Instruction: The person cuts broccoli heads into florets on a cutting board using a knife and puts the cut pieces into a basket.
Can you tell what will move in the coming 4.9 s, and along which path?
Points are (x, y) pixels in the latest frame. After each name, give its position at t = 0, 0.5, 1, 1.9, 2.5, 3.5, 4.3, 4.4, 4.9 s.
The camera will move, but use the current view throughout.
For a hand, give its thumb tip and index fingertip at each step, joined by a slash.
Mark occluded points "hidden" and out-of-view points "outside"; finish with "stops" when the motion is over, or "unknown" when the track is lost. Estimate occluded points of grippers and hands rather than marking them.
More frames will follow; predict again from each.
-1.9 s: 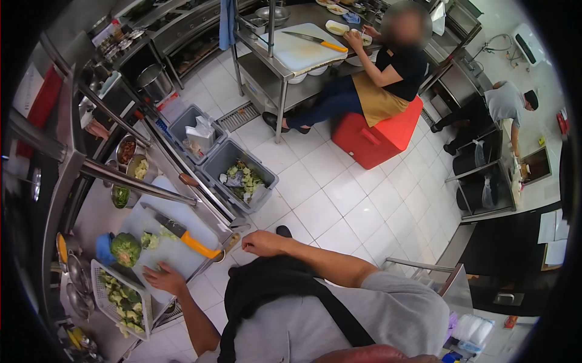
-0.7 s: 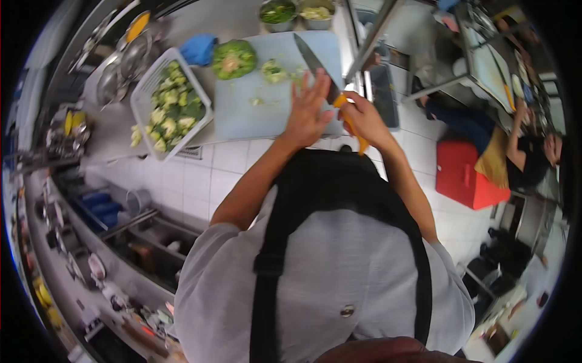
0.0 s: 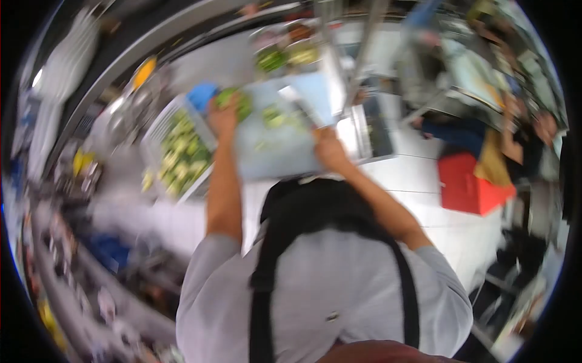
yellow-handled chef's knife: (307, 114) (321, 121) (321, 121) (324, 120) (324, 124) (331, 130) (330, 119) (324, 116) (311, 127)
broccoli head: (234, 103) (290, 121) (402, 116) (295, 134) (254, 126) (249, 124) (229, 103) (230, 102) (224, 111)
left hand: (230, 97)/(221, 94) (271, 113)/(290, 108) (392, 98)/(413, 113) (278, 126)/(300, 122) (244, 117)/(229, 126) (233, 122)/(230, 122) (217, 105)/(213, 113) (219, 102)/(217, 110) (232, 114)/(206, 110)
right hand: (317, 145)/(315, 125) (353, 157)/(357, 142) (474, 135)/(470, 129) (335, 158)/(337, 144) (328, 146)/(331, 132) (337, 155)/(340, 151) (340, 138)/(338, 125) (336, 135)/(335, 121) (326, 144)/(325, 132)

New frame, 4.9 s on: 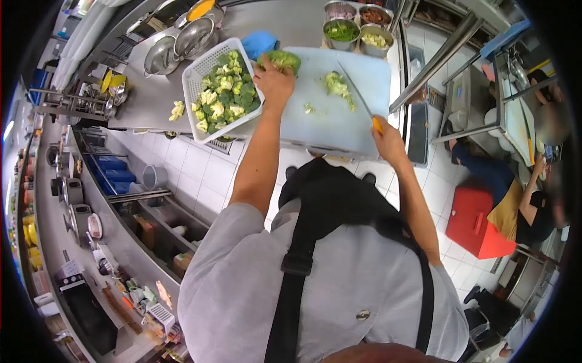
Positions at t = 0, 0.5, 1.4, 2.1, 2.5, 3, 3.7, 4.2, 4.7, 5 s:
yellow-handled chef's knife: (366, 107) (368, 114) (361, 126) (357, 115) (356, 109) (356, 109) (356, 105) (379, 129) stops
broccoli head: (280, 64) (301, 60) (311, 63) (313, 72) (314, 71) (314, 73) (315, 72) (311, 64) stops
broccoli floret: hidden hidden hidden hidden hidden hidden hidden (350, 117) (368, 119) (368, 120)
left hand: (288, 69)/(262, 56) (298, 65)/(283, 51) (302, 54)/(290, 46) (308, 77)/(300, 66) (308, 72)/(301, 65) (310, 69)/(301, 66) (308, 75)/(300, 68) (348, 122)/(346, 111) (367, 124)/(366, 117) (366, 124)/(365, 116)
right hand: (374, 128)/(375, 116) (373, 136)/(377, 137) (372, 149)/(378, 150) (372, 141)/(378, 140) (372, 137)/(378, 135) (368, 136)/(373, 132) (370, 126)/(370, 117) (387, 153)/(394, 156) (382, 145)/(389, 151) (378, 143)/(386, 148)

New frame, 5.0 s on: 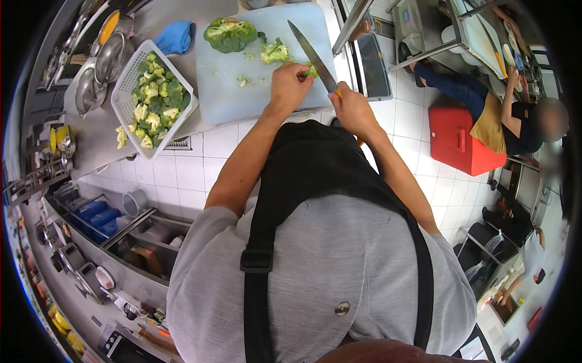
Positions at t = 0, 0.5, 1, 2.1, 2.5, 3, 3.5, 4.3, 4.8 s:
yellow-handled chef's knife: (324, 74) (333, 60) (328, 71) (330, 70) (331, 69) (304, 90) (297, 86) (293, 79) (294, 77)
broccoli head: (230, 34) (230, 34) (230, 34) (232, 34) (239, 43) (237, 50) stops
broccoli floret: (311, 71) (290, 66) hidden hidden hidden hidden hidden hidden hidden
left hand: (311, 76)/(307, 68) (286, 73)/(282, 66) (155, 86)/(133, 83) (212, 35)/(205, 24) (231, 48)/(211, 32) (229, 62)/(215, 53) (230, 68)/(219, 57) (226, 64)/(221, 66) (231, 64)/(225, 65)
right hand: (330, 94)/(340, 95) (336, 83)/(340, 86) (333, 88)/(341, 90) (333, 89)/(342, 90) (340, 91)/(347, 93) (330, 110)/(340, 111) (325, 104)/(334, 102) (325, 95)/(332, 88) (320, 91)/(319, 82)

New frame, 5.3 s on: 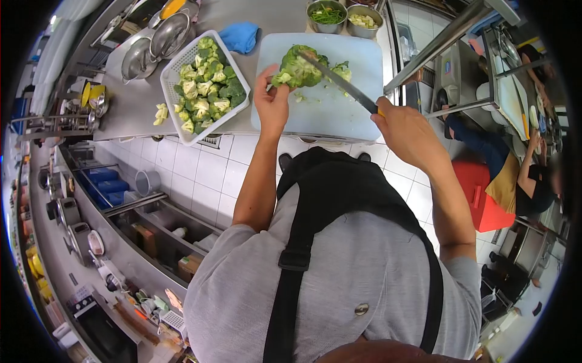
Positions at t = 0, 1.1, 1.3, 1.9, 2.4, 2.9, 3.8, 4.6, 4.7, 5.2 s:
yellow-handled chef's knife: (356, 94) (317, 87) (313, 80) (355, 90) (308, 114) (311, 111) (316, 102) (374, 96) (373, 94) (366, 109)
broccoli floret: (281, 79) (307, 89) (305, 86) (256, 82) (291, 111) (293, 111) (273, 112) hidden hidden hidden
left hand: (288, 80)/(281, 68) (309, 93)/(300, 87) (310, 92)/(301, 86) (249, 88)/(243, 82) (292, 115)/(286, 114) (291, 117)/(286, 115) (274, 115)/(271, 103) (193, 55)/(174, 53) (235, 46)/(225, 41) (308, 78)/(293, 65)
right hand: (376, 117)/(384, 113) (333, 116)/(342, 113) (332, 113)/(340, 109) (363, 115)/(367, 107) (318, 130)/(326, 126) (322, 129)/(330, 124) (328, 120)/(336, 117) (373, 113)/(379, 113) (373, 112)/(379, 114) (378, 129)/(384, 130)

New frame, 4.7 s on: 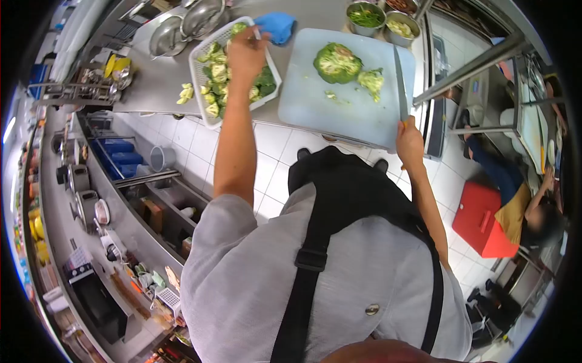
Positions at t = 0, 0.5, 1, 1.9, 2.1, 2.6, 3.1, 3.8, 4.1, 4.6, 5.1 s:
yellow-handled chef's knife: (403, 103) (395, 119) (384, 119) (382, 113) (382, 110) (374, 102) (400, 110) (392, 119) (391, 119) (380, 108) (372, 105)
broccoli head: (337, 64) (335, 61) (335, 64) (334, 63) (334, 62) (337, 63) (335, 59) (327, 52) (327, 56) stops
left hand: (272, 36)/(262, 29) (341, 79)/(328, 63) (327, 75)/(317, 61) (325, 72)/(312, 61) (325, 74)/(314, 61) (329, 75)/(320, 64) (310, 45)/(301, 49) (332, 67)/(315, 51) (324, 60)/(310, 45) (325, 63)/(314, 48) (326, 64)/(318, 49)
right hand: (400, 122)/(406, 124) (405, 140)/(410, 142) (398, 142)/(405, 139) (398, 136)/(406, 131) (397, 134)/(405, 128) (383, 121)/(388, 113) (408, 131)/(417, 130) (403, 146)/(408, 142) (403, 145)/(410, 145) (392, 129)/(399, 128) (386, 130)/(392, 126)

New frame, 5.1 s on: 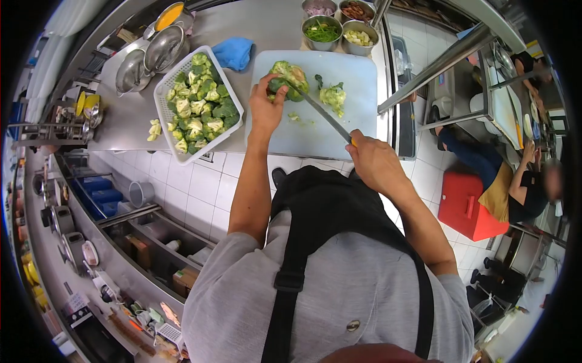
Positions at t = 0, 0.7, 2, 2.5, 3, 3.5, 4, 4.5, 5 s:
yellow-handled chef's knife: (335, 124) (335, 117) (302, 132) (299, 132) (288, 126) (302, 92) (238, 84) (228, 65) (326, 102)
broccoli floret: hidden hidden (279, 124) (281, 122) (278, 123) (295, 122) (243, 121) hidden hidden
left hand: (286, 88)/(276, 74) (286, 93)/(280, 82) (280, 127)/(270, 120) (278, 125)/(272, 121) (276, 125)/(272, 122) (291, 128)/(289, 114) (238, 125)/(240, 111) (155, 94)/(157, 88) (172, 117)/(171, 103)
right hand: (351, 148)/(358, 142) (349, 137)/(356, 130) (313, 148)/(322, 144) (308, 148)/(316, 144) (297, 140)/(305, 136) (299, 128)/(308, 114) (245, 113)/(249, 105) (228, 86)/(237, 82) (329, 127)/(331, 129)

